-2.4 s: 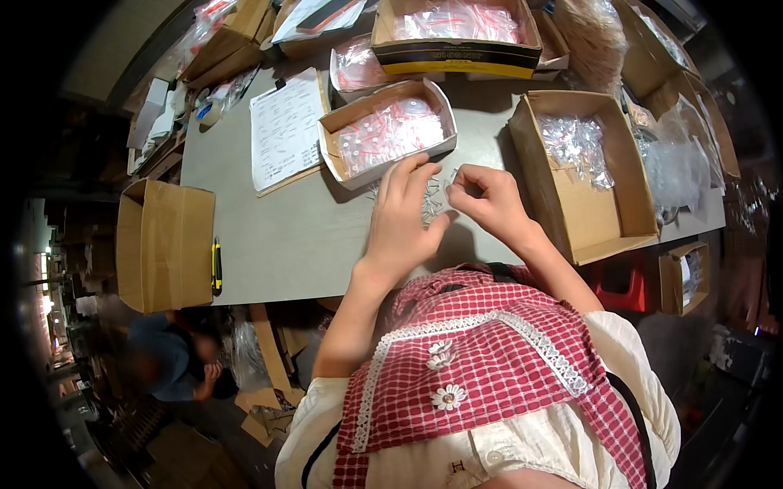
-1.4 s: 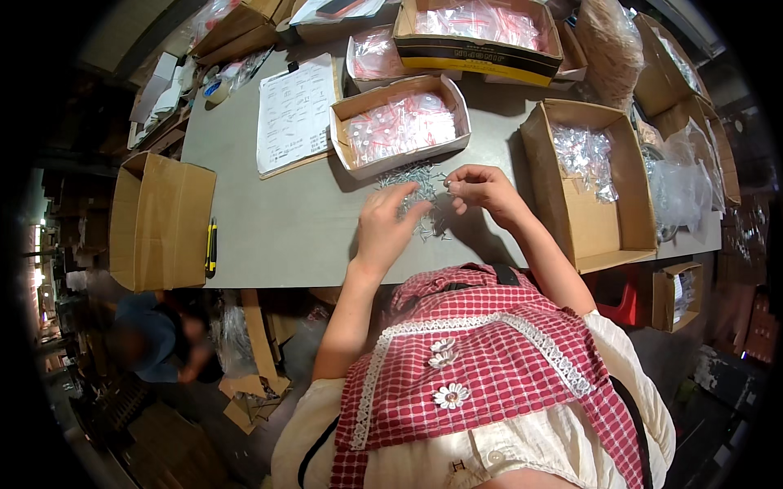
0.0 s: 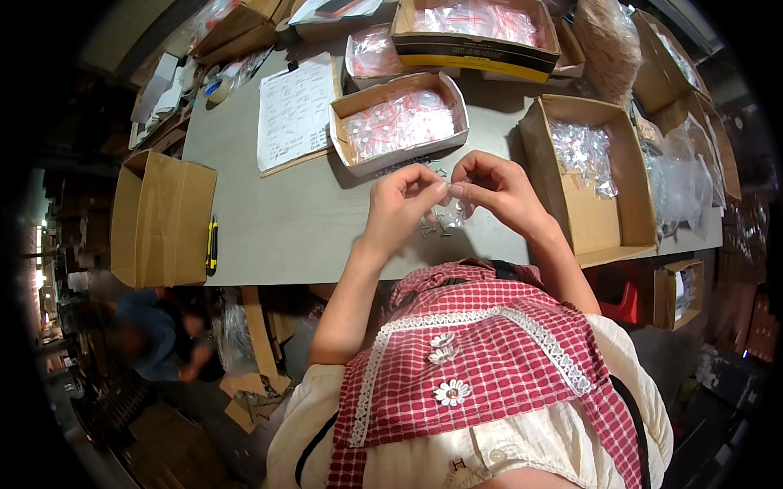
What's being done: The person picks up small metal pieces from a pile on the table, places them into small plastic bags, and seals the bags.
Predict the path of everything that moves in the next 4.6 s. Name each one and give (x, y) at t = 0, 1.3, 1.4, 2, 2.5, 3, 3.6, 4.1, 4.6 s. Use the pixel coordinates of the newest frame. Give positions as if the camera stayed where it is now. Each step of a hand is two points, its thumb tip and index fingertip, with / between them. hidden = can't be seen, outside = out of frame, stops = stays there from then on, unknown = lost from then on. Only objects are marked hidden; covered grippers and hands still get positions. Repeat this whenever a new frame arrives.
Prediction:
small clear plastic bag: hidden (387, 117) (378, 119) (452, 177) (451, 188) (449, 211) (448, 206) (406, 205) (421, 207)
pinch of small metal screws: hidden hidden hidden hidden hidden hidden hidden (432, 202) (455, 191)
left hand: (442, 186)/(443, 187) (385, 111)/(384, 111) (373, 111)/(375, 108) (441, 163)/(446, 161) (446, 179)/(445, 179) (451, 193)/(450, 206) (451, 201)/(449, 178) (417, 202)/(403, 186) (428, 208)/(417, 190)
right hand: (456, 189)/(456, 186) (513, 142)/(505, 142) (488, 144)/(479, 135) (464, 173)/(462, 168) (457, 192)/(466, 196) (458, 203)/(472, 210) (452, 194)/(463, 197) (439, 232)/(432, 208) (459, 186)/(453, 186)

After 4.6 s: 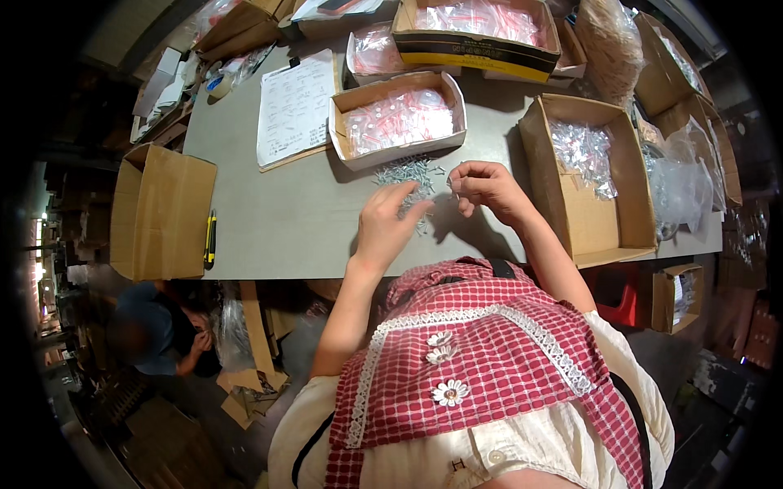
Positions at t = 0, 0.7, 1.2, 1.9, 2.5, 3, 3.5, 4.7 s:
small clear plastic bag: (420, 204) (440, 203) (440, 206) (453, 206) (460, 189) hidden hidden hidden
small clear plastic bag: hidden hidden hidden hidden hidden hidden (409, 117) (467, 205)
left hand: (427, 204)/(416, 187) (448, 209)/(440, 189) (445, 212)/(438, 189) (443, 185)/(446, 190) (453, 175)/(456, 181) (405, 132)/(391, 130) (402, 108)/(416, 107) (467, 197)/(464, 201)
right hand: (458, 184)/(452, 183) (454, 181)/(445, 181) (453, 201)/(443, 191) (458, 184)/(456, 188) (474, 182)/(474, 191) (581, 148)/(573, 148) (475, 162)/(470, 150) (464, 207)/(480, 214)

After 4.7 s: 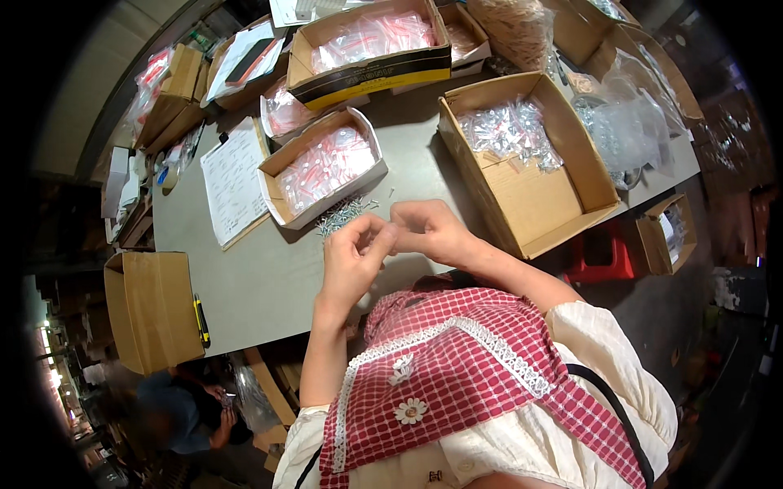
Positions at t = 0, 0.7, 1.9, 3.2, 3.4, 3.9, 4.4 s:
small clear plastic bag: (391, 236) (383, 237) (390, 240) (342, 247) (345, 240) (364, 233) (369, 232)
left hand: (388, 229)/(390, 233) (377, 226)/(379, 230) (383, 234)/(384, 239) (352, 243)/(335, 228) (357, 243)/(340, 228) (374, 240)/(360, 222) (381, 238)/(364, 217)
right hand: (387, 240)/(407, 240) (388, 234)/(388, 226) (397, 236)/(400, 231) (375, 247)/(364, 212) (371, 233)/(365, 221) (379, 215)/(372, 209) (378, 220)/(363, 214)

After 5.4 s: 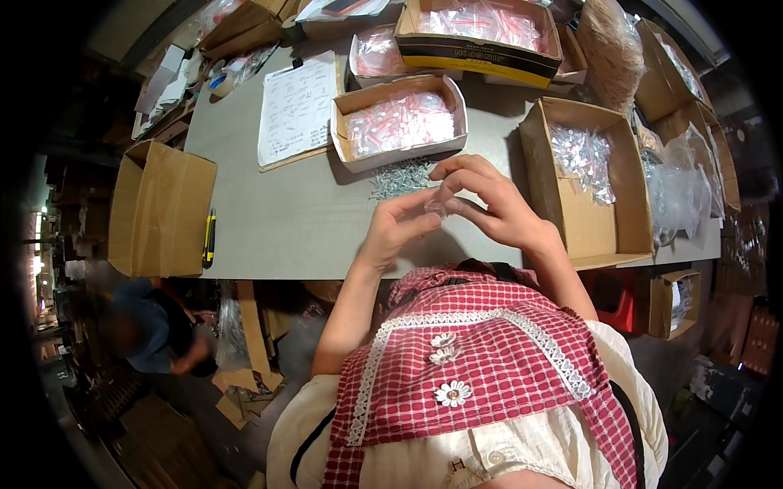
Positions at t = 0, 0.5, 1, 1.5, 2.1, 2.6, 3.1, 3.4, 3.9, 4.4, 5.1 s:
small clear plastic bag: (437, 207) (447, 196) (448, 213) (454, 214) (475, 192) (566, 190) stops
small clear plastic bag: hidden hidden hidden hidden hidden hidden (405, 128) (456, 150) (458, 153) (446, 197) (456, 206)
left hand: (435, 220)/(442, 196) (437, 188)/(439, 185) (446, 194)/(442, 199) (450, 200)/(448, 201) (436, 169)/(439, 177) (426, 139)/(406, 143) (408, 119)/(412, 121) (442, 144)/(446, 145) (450, 157)/(453, 148) (448, 187)/(446, 185) (457, 197)/(452, 206)
right hand: (452, 208)/(451, 197) (463, 187)/(461, 184) (457, 201)/(459, 203) (464, 206)/(465, 212) (507, 183)/(503, 183) (490, 174)/(483, 169) (455, 174)/(453, 161) (462, 157)/(462, 143) (470, 159)/(459, 151) (464, 189)/(462, 188) (456, 210)/(472, 214)

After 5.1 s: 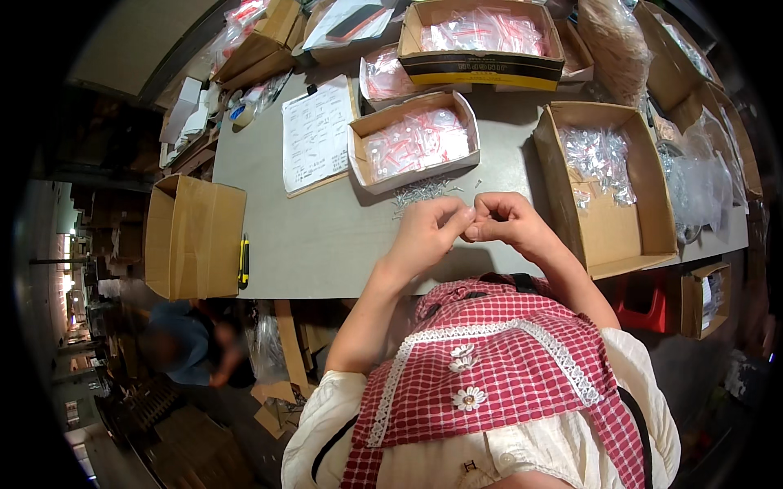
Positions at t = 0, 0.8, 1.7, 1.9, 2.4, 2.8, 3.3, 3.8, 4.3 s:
small clear plastic bag: (471, 224) (462, 234) (463, 216) (458, 221) (436, 218) (412, 216) (439, 217) (446, 223) (446, 221)
pinch of small metal screws: hidden hidden hidden hidden hidden (440, 209) (455, 203) (442, 214) (443, 213)
left hand: (471, 215)/(469, 223) (460, 224)/(460, 230) (464, 231)/(458, 197) (462, 232)/(460, 200) (439, 222)/(432, 205) (423, 221)/(410, 204) (442, 227)/(431, 207) (452, 228)/(443, 205) (459, 228)/(447, 207)
right hand: (471, 227)/(487, 230) (469, 230)/(472, 221) (474, 212)/(481, 215) (470, 214)/(478, 217) (459, 211)/(469, 201) (448, 223)/(442, 204) (463, 200)/(449, 197) (465, 222)/(440, 209) (468, 216)/(440, 195)

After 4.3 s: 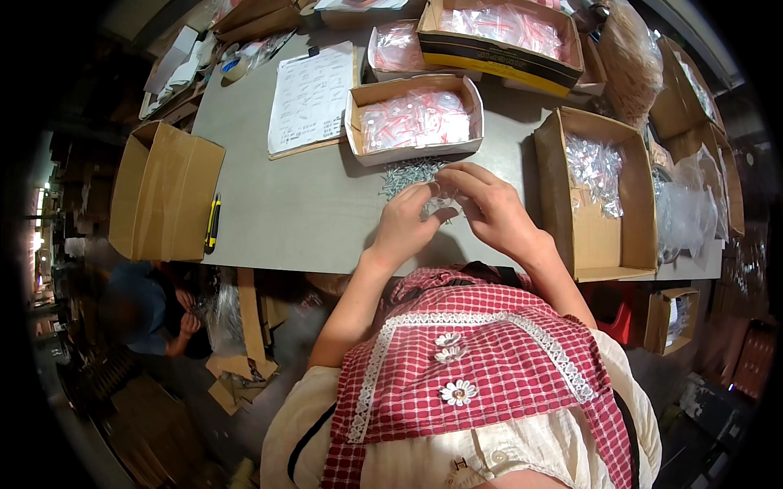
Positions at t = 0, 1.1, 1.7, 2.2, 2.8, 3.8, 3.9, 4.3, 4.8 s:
small clear plastic bag: (440, 203) (422, 188) (456, 215) (464, 193) (474, 188) hidden hidden hidden hidden
small clear plastic bag: hidden hidden hidden hidden hidden hidden hidden (433, 109) (476, 184)
left hand: (451, 212)/(442, 190) (430, 189)/(430, 171) (452, 192)/(451, 194) (464, 172)/(463, 177) (472, 164)/(471, 166) (444, 107)/(442, 102) (445, 108)/(440, 104) (441, 104)/(432, 107) (473, 183)/(470, 183)
right hand: (465, 201)/(441, 175) (469, 190)/(472, 185) (462, 198)/(464, 206) (478, 183)/(483, 175) (489, 187)/(494, 180) (541, 169)/(535, 160) (529, 177)/(522, 169) (511, 181)/(509, 168) (491, 187)/(486, 179)

